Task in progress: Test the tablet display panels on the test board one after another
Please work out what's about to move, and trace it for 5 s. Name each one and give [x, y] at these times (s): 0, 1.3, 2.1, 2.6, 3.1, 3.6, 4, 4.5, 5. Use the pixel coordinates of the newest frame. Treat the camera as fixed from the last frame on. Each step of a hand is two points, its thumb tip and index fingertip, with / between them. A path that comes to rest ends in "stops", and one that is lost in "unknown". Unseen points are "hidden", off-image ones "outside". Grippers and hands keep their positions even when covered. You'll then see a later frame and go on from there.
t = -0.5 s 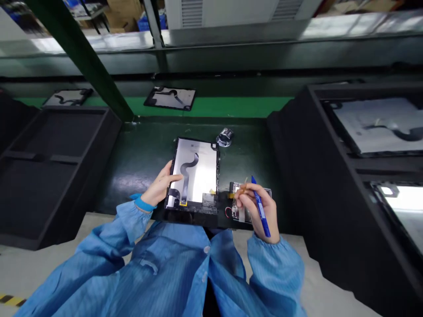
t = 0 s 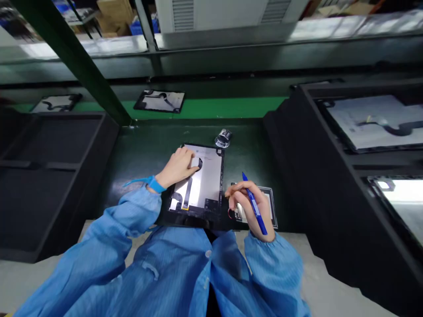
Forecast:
blue pen: [254, 204] [236, 201] [242, 202] [248, 198] [248, 202] [247, 202] [246, 202] [238, 202] [265, 243]
left hand: [195, 167]/[193, 161] [225, 194]/[230, 174] [220, 196]/[210, 205] [221, 177]/[217, 179] [222, 185]/[215, 185] [221, 188]/[217, 190] [221, 188]/[217, 191] [228, 189]/[216, 194] [174, 195]/[173, 186]
right hand: [234, 191]/[235, 191] [214, 188]/[219, 186] [217, 194]/[218, 202] [230, 184]/[226, 187] [225, 186]/[223, 196] [225, 187]/[223, 196] [224, 187]/[224, 197] [219, 189]/[221, 198] [232, 206]/[235, 217]

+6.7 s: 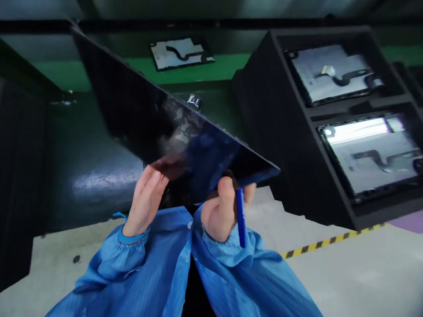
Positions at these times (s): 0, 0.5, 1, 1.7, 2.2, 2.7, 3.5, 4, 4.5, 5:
tablet display panel: [169, 132] [140, 165] [148, 166] [166, 173] [184, 181] [190, 180] [196, 182] [189, 183] [193, 178] [188, 174]
blue pen: [222, 184] [245, 169] [240, 169] [206, 196] [242, 143] [317, 240] [343, 239] [326, 231] [258, 174] [213, 136]
clear protective film: [169, 132] [140, 165] [147, 166] [165, 173] [184, 181] [199, 198] [207, 218] [207, 219] [192, 190] [178, 163]
left hand: [160, 170]/[165, 162] [107, 174]/[115, 174] [118, 183]/[122, 181] unknown

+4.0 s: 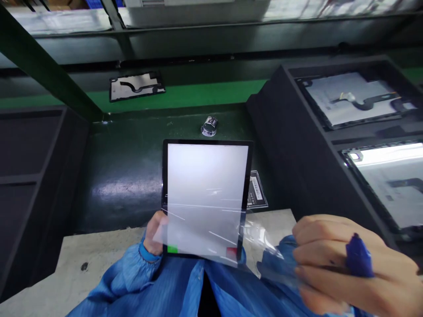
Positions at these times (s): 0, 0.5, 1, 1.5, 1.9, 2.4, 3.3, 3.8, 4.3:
tablet display panel: [206, 199] [211, 194] [205, 190] [210, 192] [215, 192] [214, 193] [214, 196] [219, 203] [212, 197]
blue pen: [359, 264] [280, 197] [235, 159] [241, 142] [248, 141] [282, 193] [264, 193] [257, 192] [272, 184]
clear protective film: [228, 238] [214, 207] [201, 180] [187, 158] [193, 154] [197, 157] [204, 182] [210, 204] [215, 206]
left hand: [169, 219]/[178, 216] [186, 210]/[193, 199] [173, 202]/[186, 189] [172, 183]/[174, 169] [174, 190]/[155, 171] [174, 180]/[174, 169] [172, 185]/[196, 181] [170, 188]/[173, 177] [171, 185]/[181, 179]

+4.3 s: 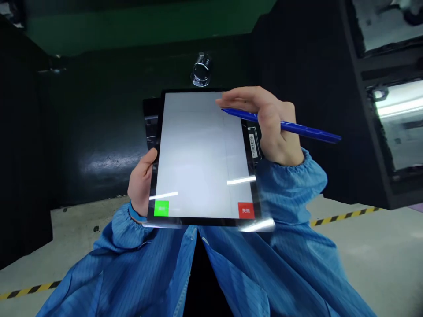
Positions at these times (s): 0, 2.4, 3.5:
tablet display panel: [204, 157] [164, 132] [179, 147]
blue pen: [281, 125] [234, 157] [258, 132]
clear protective film: [206, 163] [161, 135] hidden
left hand: [155, 147]/[167, 140] [130, 150]/[150, 154] [135, 138]/[167, 126]
right hand: [268, 105]/[223, 94] [212, 145]/[210, 134] [227, 139]/[243, 129]

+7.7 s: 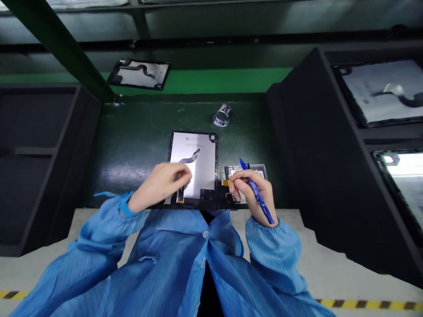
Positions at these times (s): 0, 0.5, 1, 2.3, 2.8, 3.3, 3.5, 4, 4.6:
tablet display panel: [192, 169] [192, 169] [192, 169] [192, 169] [192, 169] [192, 167] [194, 166] [193, 167] [195, 179]
blue pen: [256, 191] [248, 193] [243, 194] [239, 196] [233, 196] [241, 224] [213, 203] [214, 203] [200, 227]
orange flex cable: [228, 182] [224, 182] [218, 180] [216, 185] [215, 179] [215, 174] stops
left hand: [191, 175]/[187, 182] [197, 169]/[206, 179] [208, 178]/[207, 187] [210, 184]/[208, 190] [209, 187]/[209, 193] [174, 165]/[173, 147] [171, 167]/[177, 150] [169, 168]/[176, 150] [162, 174]/[162, 159]
right hand: [234, 178]/[231, 181] [227, 178]/[221, 183] [220, 181]/[215, 184] [214, 184]/[215, 192] [210, 185]/[211, 194] [214, 195]/[220, 206] [188, 187]/[198, 199] [192, 188]/[199, 199] [190, 219]/[176, 210]

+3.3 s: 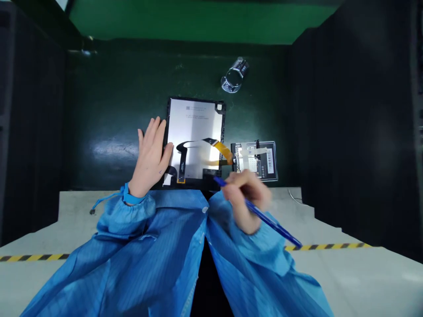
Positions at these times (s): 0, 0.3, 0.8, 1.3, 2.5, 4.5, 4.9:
tablet display panel: [194, 144] [196, 142] [195, 143] [199, 158] [185, 146] hidden hidden
blue pen: [258, 211] [219, 184] [220, 185] [205, 211] [279, 161] outside hidden
left hand: [173, 142]/[169, 119] [169, 144]/[175, 122] [167, 145]/[174, 123] [158, 152]/[157, 133] [152, 150]/[155, 151] unknown
right hand: [227, 178]/[230, 189] [190, 167]/[202, 180] [194, 168]/[202, 180] [193, 201]/[179, 194] [268, 146]/[261, 144] [333, 262]/outside unknown

